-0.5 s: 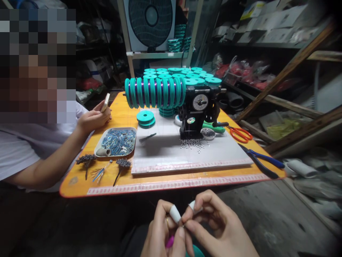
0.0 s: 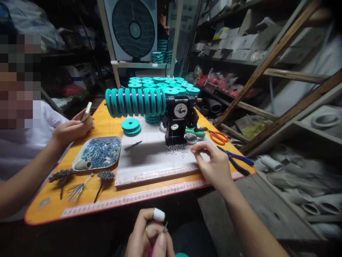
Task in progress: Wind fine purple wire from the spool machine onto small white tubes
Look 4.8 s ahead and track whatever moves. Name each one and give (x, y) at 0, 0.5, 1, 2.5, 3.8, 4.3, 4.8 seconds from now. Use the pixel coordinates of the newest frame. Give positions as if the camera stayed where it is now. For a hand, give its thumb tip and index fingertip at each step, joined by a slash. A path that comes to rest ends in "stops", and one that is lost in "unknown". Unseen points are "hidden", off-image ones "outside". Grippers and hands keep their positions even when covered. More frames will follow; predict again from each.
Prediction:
pink-handled needle tool: hidden (148, 246) hidden outside hidden hidden (157, 235)
small blue fitting on fine line: (163, 232) (159, 228) (162, 233) (165, 236) (166, 240) (166, 241) (164, 239)
right hand: (195, 152)/(194, 153) (173, 204)/(166, 196) (167, 232)/(161, 239) (166, 227)/(171, 249) (167, 234)/(169, 253) (167, 235)/(169, 253) (167, 229)/(168, 254)

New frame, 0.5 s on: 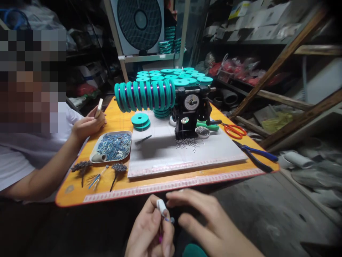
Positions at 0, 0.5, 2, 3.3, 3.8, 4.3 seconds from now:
pink-handled needle tool: (160, 236) hidden (160, 248) hidden hidden (169, 226)
small blue fitting on fine line: (171, 220) (174, 224) (176, 228) (177, 232) (178, 233) (176, 231)
left hand: (158, 208)/(164, 216) (168, 218)/(167, 220) (182, 223)/(173, 232) unknown
right hand: (184, 198)/(177, 190) (178, 225)/(173, 231) (178, 220)/(183, 241) (179, 226)/(181, 244) (179, 227)/(181, 244) (179, 222)/(180, 245)

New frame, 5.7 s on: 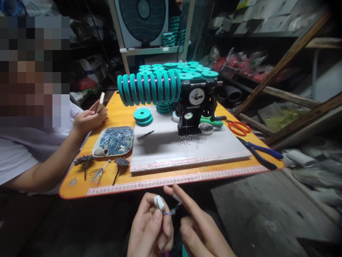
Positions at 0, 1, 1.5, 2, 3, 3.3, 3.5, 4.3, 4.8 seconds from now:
pink-handled needle tool: (166, 253) hidden hidden hidden hidden (171, 208) (173, 208) (169, 247) (163, 233)
small blue fitting on fine line: (170, 213) (179, 229) (173, 226) (172, 216) (175, 214) (177, 218) (177, 217) (177, 219) (173, 213)
left hand: (163, 207)/(164, 212) (164, 199)/(171, 225) (162, 194)/(164, 222) (163, 213)/(167, 222) (175, 208)/(171, 210) (176, 208)/(169, 207) (177, 208)/(169, 206) (177, 207)/(170, 210) (170, 203)/(167, 202)
right hand: (182, 222)/(174, 188) (186, 207)/(175, 219) (187, 203)/(182, 216) (200, 207)/(190, 206) (179, 213)/(182, 227) (179, 217)/(175, 222) (180, 214)/(182, 231) (179, 217)/(179, 229) (182, 215)/(176, 216)

